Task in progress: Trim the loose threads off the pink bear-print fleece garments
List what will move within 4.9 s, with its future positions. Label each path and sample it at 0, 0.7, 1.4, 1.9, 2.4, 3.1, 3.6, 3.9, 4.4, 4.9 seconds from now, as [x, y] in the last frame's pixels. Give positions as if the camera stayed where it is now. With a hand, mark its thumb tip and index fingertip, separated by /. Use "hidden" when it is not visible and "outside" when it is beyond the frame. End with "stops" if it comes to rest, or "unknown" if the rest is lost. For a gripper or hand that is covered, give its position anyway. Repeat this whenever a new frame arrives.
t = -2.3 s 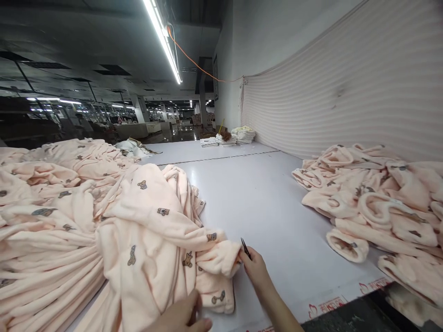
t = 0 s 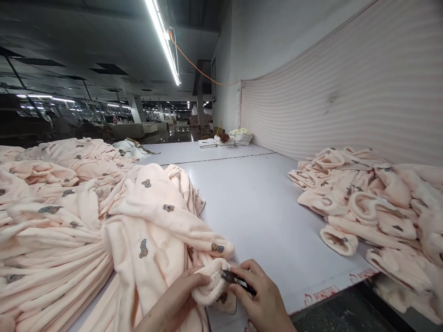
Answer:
black thread snips: [238, 281] [235, 289] [238, 263] [240, 275] [234, 290] [239, 295] [222, 302] [221, 301] [224, 310] [218, 314]
bunch of pink bear-print fleece garments: [163, 243] [163, 244] [161, 241] [162, 243] [158, 249] [159, 249] [159, 252] stops
left hand: [211, 279]/[219, 272] [201, 286]/[204, 287] [213, 314]/[211, 308] [214, 278]/[217, 272] [202, 325]/[192, 286] [206, 309]/[206, 298] [202, 296]/[211, 284] [200, 297]/[209, 283] [190, 306]/[189, 308] [193, 310]/[186, 317]
right hand: [234, 282]/[227, 270] [230, 289]/[227, 289] [238, 269]/[232, 253] [228, 279]/[226, 274] [228, 290]/[222, 285] [232, 295]/[230, 289] [218, 306]/[214, 287] [217, 302]/[212, 288] [222, 312]/[217, 308] [212, 318]/[205, 310]

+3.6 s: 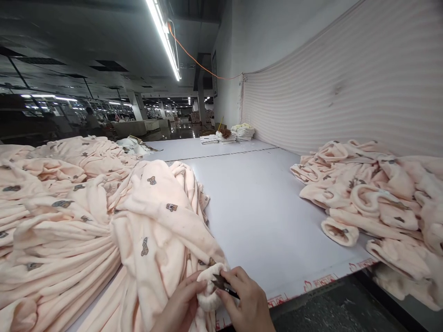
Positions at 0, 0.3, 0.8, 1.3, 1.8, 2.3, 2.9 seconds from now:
black thread snips: [226, 287] [225, 286] [228, 294] [223, 296] [230, 260] [244, 270] [236, 279]
bunch of pink bear-print fleece garments: [166, 242] [166, 242] [166, 242] [165, 243] [166, 241] [167, 244] [165, 251]
left hand: [208, 281]/[215, 271] [206, 281]/[214, 270] [197, 290]/[196, 291] [199, 293]/[193, 299] [206, 306]/[215, 291] [216, 284]/[221, 266] [212, 293]/[223, 265]
right hand: [223, 290]/[218, 274] [221, 287]/[216, 274] [227, 296]/[222, 292] [217, 300]/[211, 293] [225, 266]/[221, 262] [239, 267]/[239, 265] [229, 282]/[222, 274]

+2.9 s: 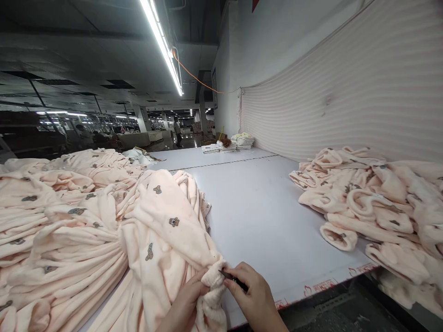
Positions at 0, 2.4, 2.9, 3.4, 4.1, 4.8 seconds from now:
black thread snips: [235, 279] hidden hidden [193, 198] [226, 204] [213, 197]
bunch of pink bear-print fleece garments: [170, 252] [143, 263] [143, 245] [142, 229] [149, 197] [164, 196]
left hand: [212, 291]/[222, 266] [169, 298]/[168, 281] unknown
right hand: [228, 282]/[221, 275] [197, 289]/[191, 265] unknown

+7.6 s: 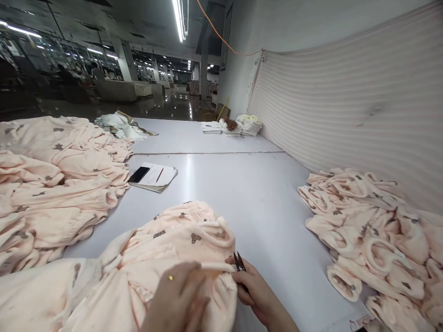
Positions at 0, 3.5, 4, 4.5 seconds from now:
black thread snips: [240, 267] [239, 261] [227, 268] [232, 259]
bunch of pink bear-print fleece garments: [163, 272] hidden [157, 280] [156, 284]
right hand: [235, 275]/[228, 264] [234, 260]/[232, 266] [217, 278]/[222, 275] [222, 264]/[225, 265]

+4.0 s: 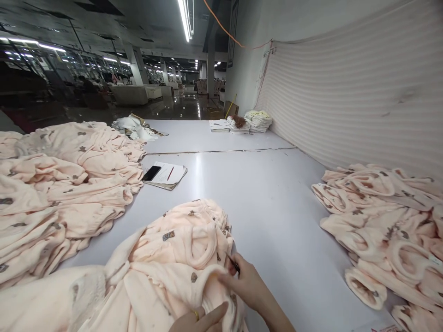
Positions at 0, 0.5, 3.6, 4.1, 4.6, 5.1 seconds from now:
black thread snips: [235, 265] [240, 256] [233, 260] [231, 276] [231, 256] [232, 248]
bunch of pink bear-print fleece garments: [167, 272] [167, 275] [162, 284] [159, 303] [151, 302] [155, 283]
right hand: [225, 274]/[230, 271] [229, 260]/[232, 262] [221, 267]/[222, 262] [217, 288]/[215, 276] [231, 259]/[226, 252] [220, 255]/[218, 254]

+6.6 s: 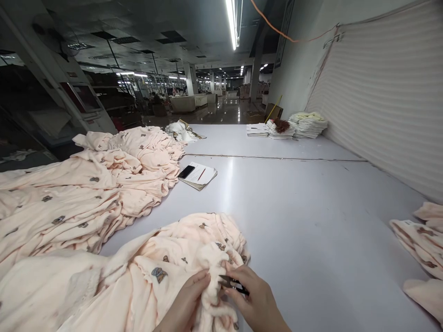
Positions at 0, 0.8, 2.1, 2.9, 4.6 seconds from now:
black thread snips: [235, 285] [240, 268] [228, 230] [217, 247] [216, 257]
bunch of pink bear-print fleece garments: [165, 279] [165, 273] [164, 260] [153, 268] [152, 268]
left hand: [214, 275]/[223, 275] [191, 275]/[195, 266] unknown
right hand: [231, 288]/[224, 276] [230, 267]/[228, 264] [221, 234]/[219, 232] [212, 249]/[211, 243] [209, 258]/[208, 253]

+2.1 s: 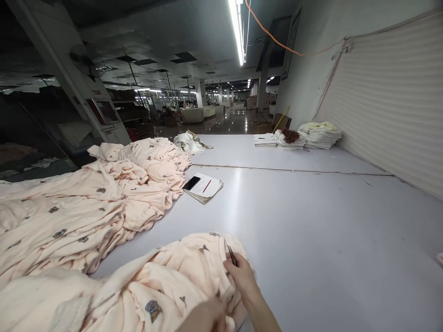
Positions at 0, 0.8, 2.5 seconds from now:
black thread snips: [233, 256] [219, 280] [218, 293]
bunch of pink bear-print fleece garments: [159, 290] [145, 304] [143, 305]
right hand: [225, 261]/[223, 258] [213, 282]/[212, 274] [209, 295]/[208, 287]

